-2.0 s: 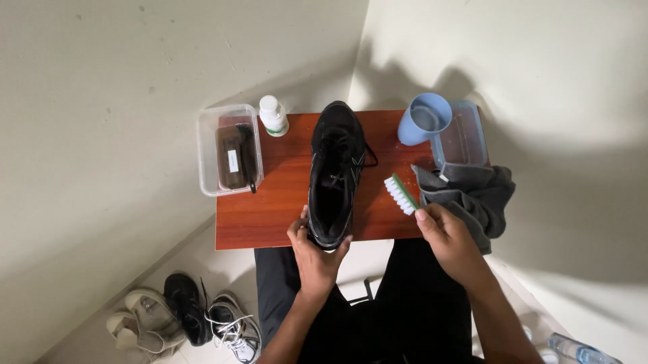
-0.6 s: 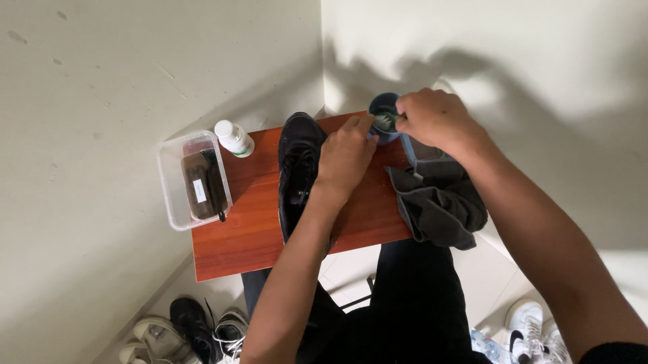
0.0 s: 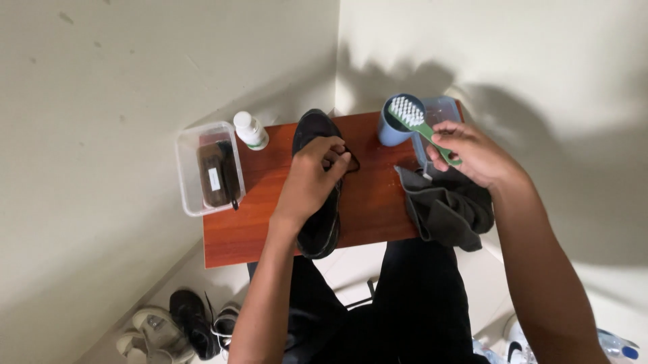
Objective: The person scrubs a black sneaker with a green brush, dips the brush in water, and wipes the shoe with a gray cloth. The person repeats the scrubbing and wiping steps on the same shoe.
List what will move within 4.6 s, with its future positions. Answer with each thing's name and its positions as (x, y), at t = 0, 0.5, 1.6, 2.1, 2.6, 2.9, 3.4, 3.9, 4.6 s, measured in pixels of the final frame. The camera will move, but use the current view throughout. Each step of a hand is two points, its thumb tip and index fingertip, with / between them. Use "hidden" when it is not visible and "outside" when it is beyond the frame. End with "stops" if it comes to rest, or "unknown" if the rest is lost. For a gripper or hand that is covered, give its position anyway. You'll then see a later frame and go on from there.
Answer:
black sneaker with white stripes: (320, 192) (320, 192) (308, 196) (319, 225) (312, 220) (325, 216) (317, 222) (297, 229) (287, 226)
green brush with white bristles: (422, 127) (432, 134) (380, 212) (408, 215) (396, 250) (404, 229) (396, 200) (389, 203) (335, 191)
left hand: (348, 156)/(344, 143) (290, 207)/(282, 193) (353, 254)/(319, 234) (348, 269)/(338, 276) (353, 252)/(350, 256) (359, 246)/(360, 249) (358, 266)/(345, 255) (358, 259)/(296, 250) (327, 238)/(261, 238)
right hand: (435, 140)/(430, 136) (435, 147)/(440, 141) (371, 234)/(351, 212) (381, 254)/(364, 225) (398, 245)/(431, 259) (416, 213)/(451, 235) (400, 175)/(429, 208) (397, 181)/(409, 210) (348, 170)/(362, 202)

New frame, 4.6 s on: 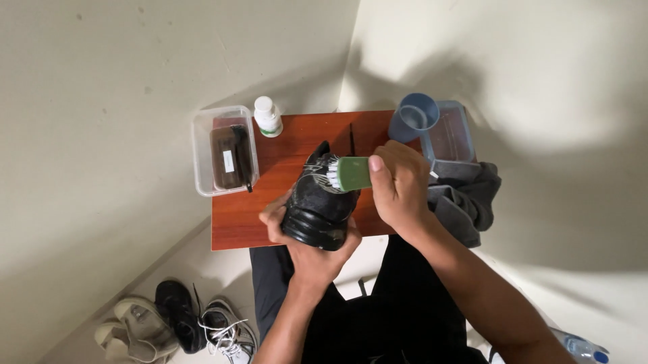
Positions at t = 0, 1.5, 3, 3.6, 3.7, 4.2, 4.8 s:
black sneaker with white stripes: (321, 198) (323, 183) (376, 193) (390, 220) (386, 218) (371, 225) (345, 219)
green brush with white bristles: (360, 173) (360, 176) (412, 207) (419, 185) (408, 195) (397, 210) (409, 157)
left hand: (345, 220)/(286, 213) (358, 207)/(287, 196) (408, 235)/(365, 211) (404, 263)/(376, 231) (403, 265)/(373, 237) (370, 290)/(356, 244) (356, 260)/(312, 227)
right hand: (376, 152)/(384, 186) (375, 153)/(396, 179) (430, 187)/(463, 209) (415, 155)/(434, 162) (401, 174)/(419, 168) (387, 186)/(408, 186) (415, 126)/(425, 150)

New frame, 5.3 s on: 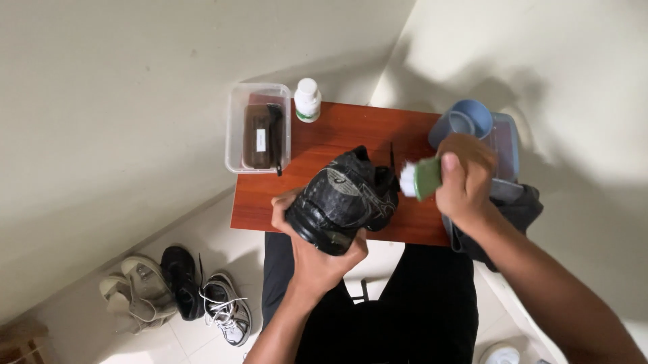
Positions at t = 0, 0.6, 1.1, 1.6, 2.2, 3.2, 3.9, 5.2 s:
black sneaker with white stripes: (344, 199) (344, 193) (325, 180) (321, 179) (332, 188) (358, 197) (365, 185) (358, 189)
green brush with white bristles: (428, 176) (394, 173) (368, 196) (373, 186) (359, 198) (424, 210) (407, 192) (414, 189)
left hand: (362, 231)/(304, 203) (361, 226)/(289, 197) (342, 218)/(276, 193) (335, 215)/(272, 192) (359, 223)/(286, 204) (363, 249)/(309, 225) (387, 271)/(348, 233) (352, 165)/(364, 162)
right hand: (450, 153)/(438, 170) (411, 154)/(422, 163) (376, 185)/(391, 190) (386, 173)/(397, 190) (374, 180)/(393, 201) (447, 212)/(415, 232) (379, 218)/(395, 200) (410, 203)/(395, 201)

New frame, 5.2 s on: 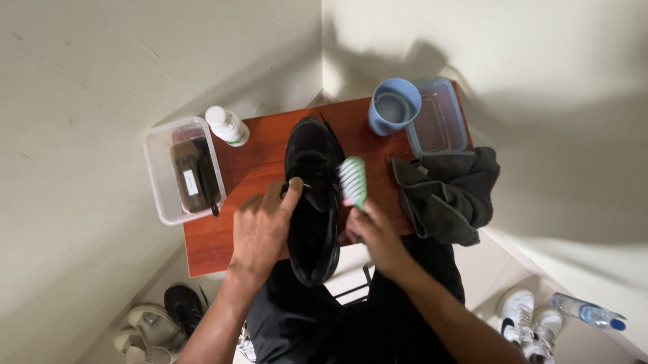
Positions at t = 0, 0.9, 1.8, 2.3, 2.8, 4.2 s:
black sneaker with white stripes: (314, 198) (306, 202) (325, 185) (311, 199) stops
green brush with white bristles: (356, 193) (352, 188) (370, 185) (476, 135) (461, 130) (462, 113)
left hand: (279, 190)/(292, 183) (303, 173)/(300, 175) (327, 204)/(317, 172) (425, 146)/(408, 158) (416, 150)/(411, 156) (425, 144)/(406, 158)
right hand: (354, 210)/(342, 209) (340, 202)/(337, 197) (358, 202)/(350, 204) (474, 167)/(477, 152) (466, 157)/(472, 134) (491, 130)/(478, 121)

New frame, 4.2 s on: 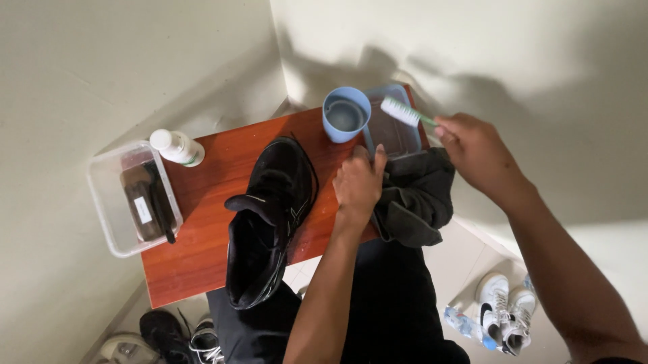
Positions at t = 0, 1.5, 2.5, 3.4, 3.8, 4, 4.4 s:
green brush with white bristles: (413, 116) (349, 120) (369, 121) (377, 140) (330, 190) (327, 188) (360, 167)
left hand: (382, 149)/(367, 164) (357, 135)/(321, 117) (355, 136)/(322, 119) (243, 203)/(239, 205) (241, 245)/(222, 238) (252, 225)/(229, 226) (272, 216)/(260, 226)
right hand: (441, 132)/(429, 124) (362, 122)/(365, 126) (387, 137)/(383, 137) (391, 162)/(395, 151) (342, 212)/(344, 204) (337, 208)/(339, 201) (372, 184)/(367, 177)

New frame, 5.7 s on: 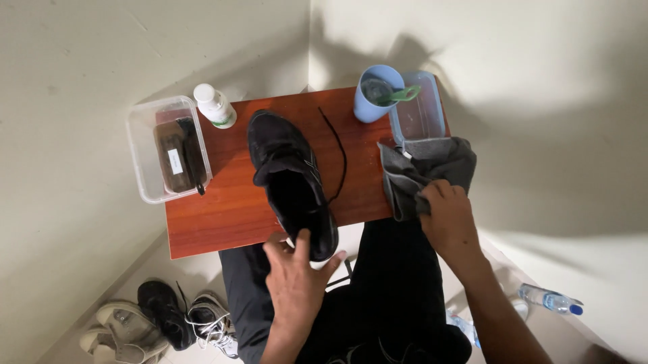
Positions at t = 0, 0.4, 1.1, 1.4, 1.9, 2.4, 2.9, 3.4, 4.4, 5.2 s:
black sneaker with white stripes: (291, 182) (293, 186) (297, 187) (304, 186) (326, 160) (304, 180) (271, 189) (267, 176) (246, 198) (257, 195)
gray cloth: (425, 174) (447, 204) (402, 253) (435, 254) (459, 231) (468, 205) (316, 172) (328, 175) (284, 166) (400, 191)
left hand: (343, 257)/(306, 231) (365, 242)/(336, 217) (272, 214)/(256, 168) (282, 203)/(277, 157) (299, 195)/(289, 154) (279, 211)/(256, 185) (256, 201)/(255, 182) (259, 233)/(229, 192) (258, 226)/(230, 197) (364, 229)/(346, 175)
right hand: (426, 212)/(422, 196) (491, 224)/(501, 212) (510, 247)/(504, 243) (544, 233)/(513, 229) (560, 202)/(520, 195) (580, 200)/(546, 164) (296, 185)/(307, 153) (330, 159)/(344, 144) (273, 168)/(272, 162) (535, 172)/(478, 102)

